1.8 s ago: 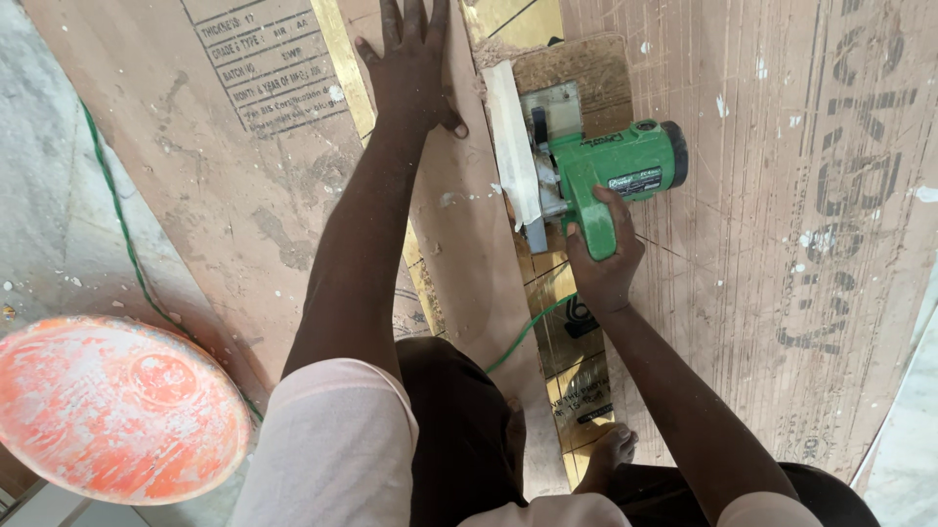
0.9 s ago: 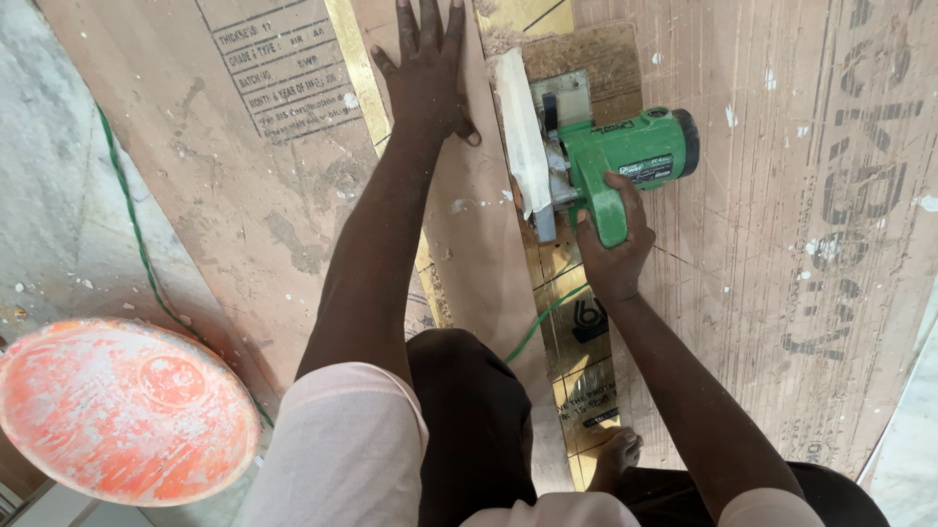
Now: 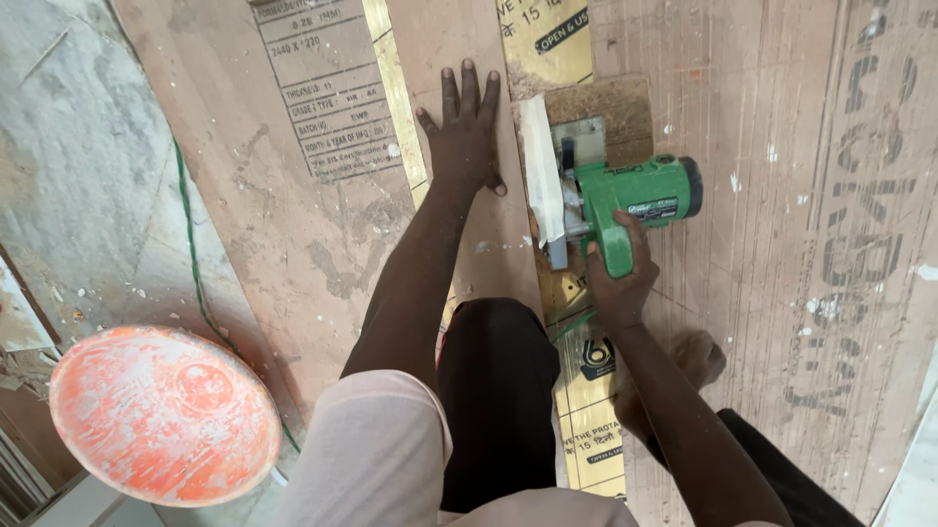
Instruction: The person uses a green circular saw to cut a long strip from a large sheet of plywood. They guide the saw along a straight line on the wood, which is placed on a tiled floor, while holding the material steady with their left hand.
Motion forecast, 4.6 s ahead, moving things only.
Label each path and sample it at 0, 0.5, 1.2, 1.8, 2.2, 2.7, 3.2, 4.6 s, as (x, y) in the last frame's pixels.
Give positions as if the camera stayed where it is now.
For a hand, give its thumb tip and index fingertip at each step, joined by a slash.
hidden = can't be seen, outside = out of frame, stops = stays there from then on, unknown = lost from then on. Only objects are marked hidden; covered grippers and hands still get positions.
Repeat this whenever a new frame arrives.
green circular saw: (604, 196) (604, 186) (606, 170) (604, 158) (603, 149) (603, 141) (597, 129) (595, 109)
left hand: (500, 193)/(492, 73) (500, 196)/(494, 75) (501, 192)/(492, 71) (501, 193)/(490, 73) (500, 195)/(489, 72) (501, 194)/(491, 71) (500, 191)/(489, 73) (459, 7)/outside
right hand: (593, 246)/(619, 213) (592, 239)/(616, 203) (591, 222)/(617, 184) (588, 212)/(614, 173) (589, 203)/(613, 163) (587, 192)/(614, 151) (584, 184)/(609, 142) (585, 173)/(610, 133)

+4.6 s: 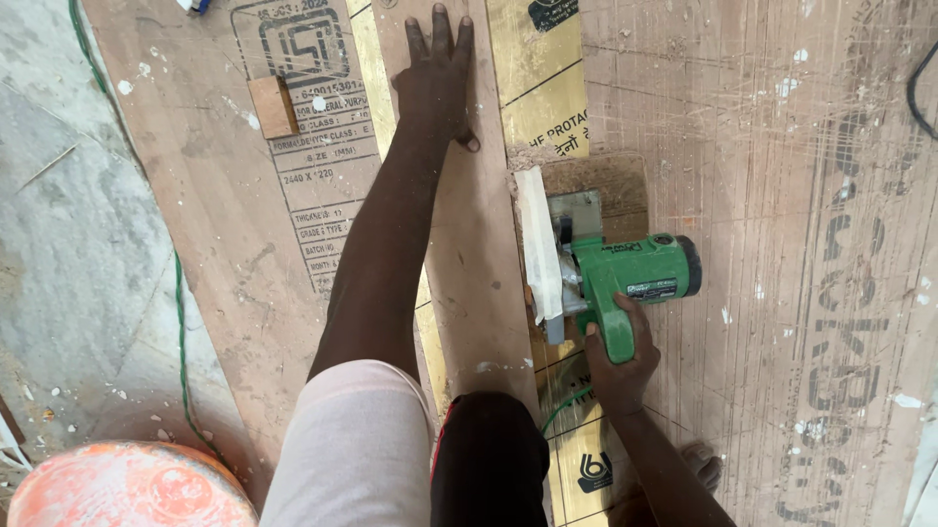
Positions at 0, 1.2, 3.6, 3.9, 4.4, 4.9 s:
green circular saw: (604, 269) (599, 242) (598, 189) (597, 181) (595, 168) (594, 157)
left hand: (472, 149)/(464, 15) (468, 147)/(462, 9) (468, 146)/(456, 40) (466, 143)/(461, 14) unknown
right hand: (594, 328)/(619, 296) (591, 297)/(614, 264) (586, 240)/(613, 200) (586, 234)/(612, 193) (585, 220)/(611, 179) (583, 208)/(608, 165)

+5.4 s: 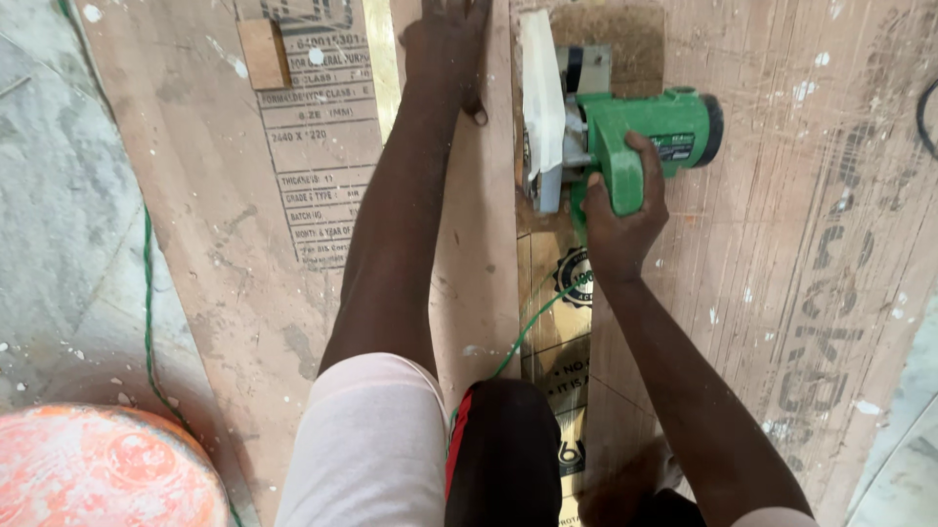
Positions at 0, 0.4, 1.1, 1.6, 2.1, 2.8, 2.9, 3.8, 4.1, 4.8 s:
green circular saw: (611, 129) (612, 113) (611, 95) (612, 80) (612, 63) (611, 34) (611, 31) outside outside outside
left hand: (477, 122)/outside (477, 120)/outside (476, 123)/outside (473, 122)/outside (473, 115)/outside (476, 119)/outside (475, 119)/outside (478, 37)/outside (478, 61)/outside (474, 61)/outside
right hand: (597, 179)/(630, 136) (597, 165)/(629, 122) (598, 145)/(630, 99) (597, 128)/(629, 81) (598, 110)/(632, 60) (600, 81)/(634, 28) (600, 76)/(635, 22) (601, 49)/outside (602, 38)/outside (602, 7)/outside

